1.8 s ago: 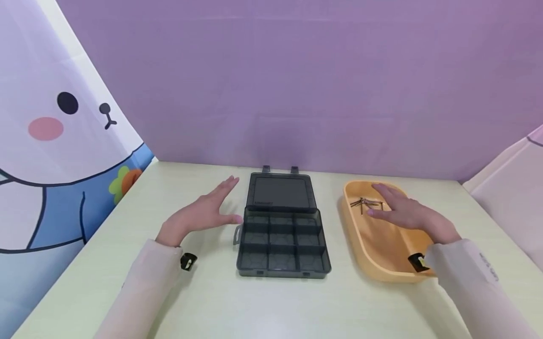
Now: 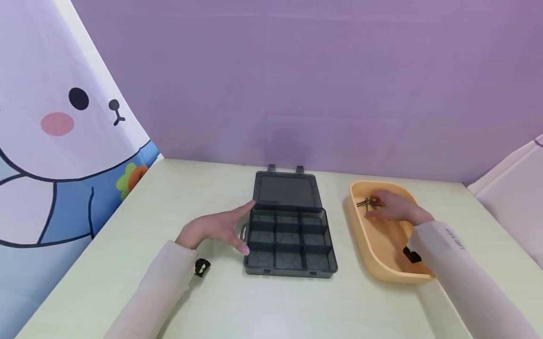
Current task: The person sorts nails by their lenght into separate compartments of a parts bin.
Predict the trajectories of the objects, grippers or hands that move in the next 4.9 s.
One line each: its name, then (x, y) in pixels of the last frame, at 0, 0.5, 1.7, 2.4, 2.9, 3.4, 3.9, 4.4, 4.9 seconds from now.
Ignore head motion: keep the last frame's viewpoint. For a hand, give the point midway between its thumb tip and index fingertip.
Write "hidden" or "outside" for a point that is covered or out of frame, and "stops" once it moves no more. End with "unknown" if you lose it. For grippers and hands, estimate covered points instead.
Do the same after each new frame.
thin metal nail: hidden hidden hidden hidden (380, 205) (376, 199) (362, 198) (344, 203) (321, 208)
right hand: (367, 208) (366, 206) (373, 201) (374, 205) (380, 207) (379, 202) (365, 203) (349, 206) (324, 209)

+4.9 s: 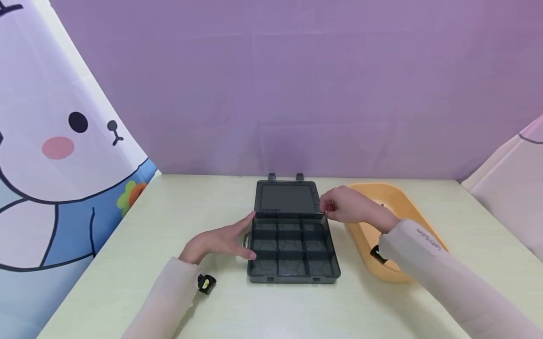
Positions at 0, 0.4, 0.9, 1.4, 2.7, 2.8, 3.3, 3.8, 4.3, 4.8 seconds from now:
thin metal nail: (321, 213) (310, 215) (309, 219) (309, 220) (308, 231) stops
right hand: (324, 214) (314, 214) (312, 219) (313, 221) (320, 213) (324, 211) (347, 206) (360, 208) (371, 211) (372, 215)

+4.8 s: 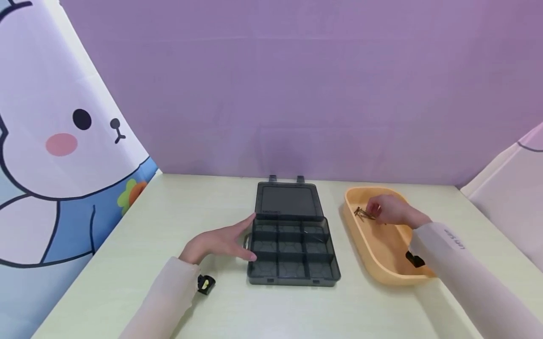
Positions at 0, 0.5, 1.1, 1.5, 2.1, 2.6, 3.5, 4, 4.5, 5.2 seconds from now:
thin metal nail: hidden hidden hidden hidden hidden (363, 210) (360, 206) (357, 208) (335, 209) (314, 219)
right hand: (372, 218) (365, 217) (368, 222) (370, 224) (369, 222) (369, 213) (365, 211) (359, 212) (338, 213) (317, 221)

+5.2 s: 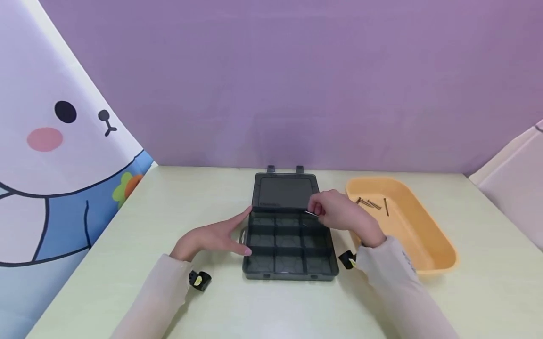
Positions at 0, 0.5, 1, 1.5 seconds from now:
right hand: (315, 216) (312, 215) (312, 213) (325, 203)

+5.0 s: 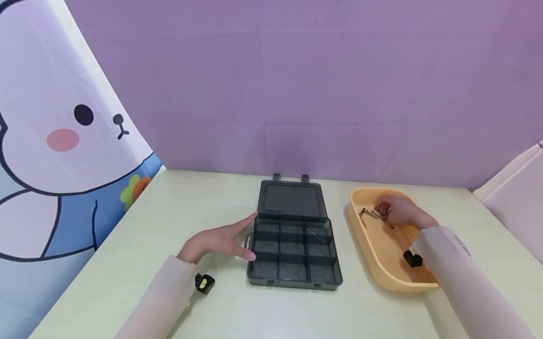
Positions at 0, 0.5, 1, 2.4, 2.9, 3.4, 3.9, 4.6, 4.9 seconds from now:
thin metal nail: hidden hidden hidden (392, 208) (379, 211) (364, 215) (341, 219) (319, 218) (316, 219)
right hand: (384, 215) (384, 215) (382, 215) (393, 211) (383, 215) (365, 217) (344, 220) (321, 220) (319, 221)

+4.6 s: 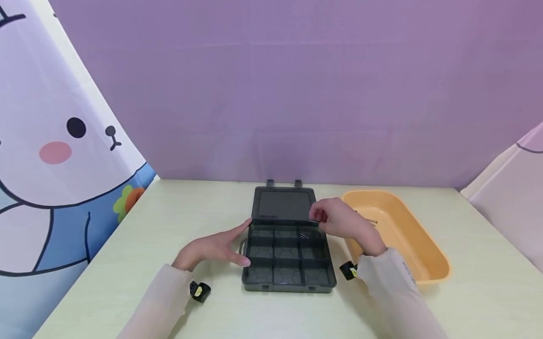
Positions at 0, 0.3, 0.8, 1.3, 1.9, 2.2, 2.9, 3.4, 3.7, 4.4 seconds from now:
thin metal nail: (313, 221) (310, 222) (308, 225) (307, 226) (309, 240) stops
right hand: (315, 224) (313, 224) (309, 226) (308, 226) (308, 225) (309, 223) (333, 216) (352, 213) stops

